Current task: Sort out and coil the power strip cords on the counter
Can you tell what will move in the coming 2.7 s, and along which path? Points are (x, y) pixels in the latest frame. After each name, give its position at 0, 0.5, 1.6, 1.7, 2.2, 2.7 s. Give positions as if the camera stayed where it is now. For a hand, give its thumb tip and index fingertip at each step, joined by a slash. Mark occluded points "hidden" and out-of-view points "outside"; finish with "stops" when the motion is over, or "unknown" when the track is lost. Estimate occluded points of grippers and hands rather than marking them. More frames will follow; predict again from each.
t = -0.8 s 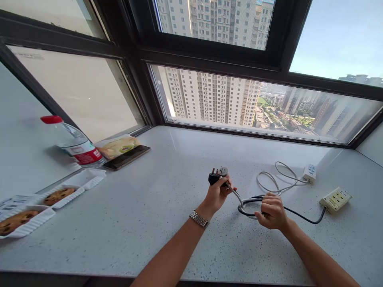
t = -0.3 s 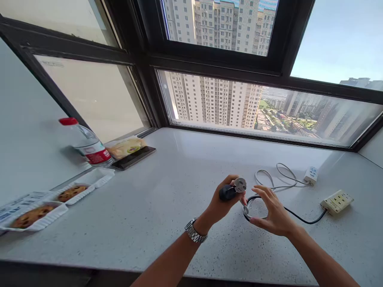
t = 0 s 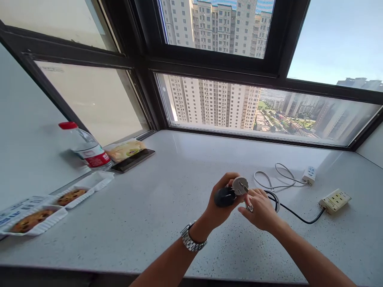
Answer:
cream power strip with black cord: (335, 201) (335, 201) (307, 183) (299, 181) (253, 170) (250, 171)
white power strip with grey cord: (309, 175) (309, 175) (299, 171) (290, 170) (239, 159) (229, 156)
black and grey cords with plugs: (251, 204) (248, 194) (237, 186) (237, 186) (240, 185) (229, 179)
left hand: (247, 194)/(241, 183) (214, 194)/(205, 183) (213, 171)/(213, 164) (214, 167)/(211, 160) (232, 162)/(227, 148) (261, 210)/(269, 189)
right hand: (238, 208)/(241, 206) (272, 187)/(270, 182) (310, 170)/(316, 175) unknown

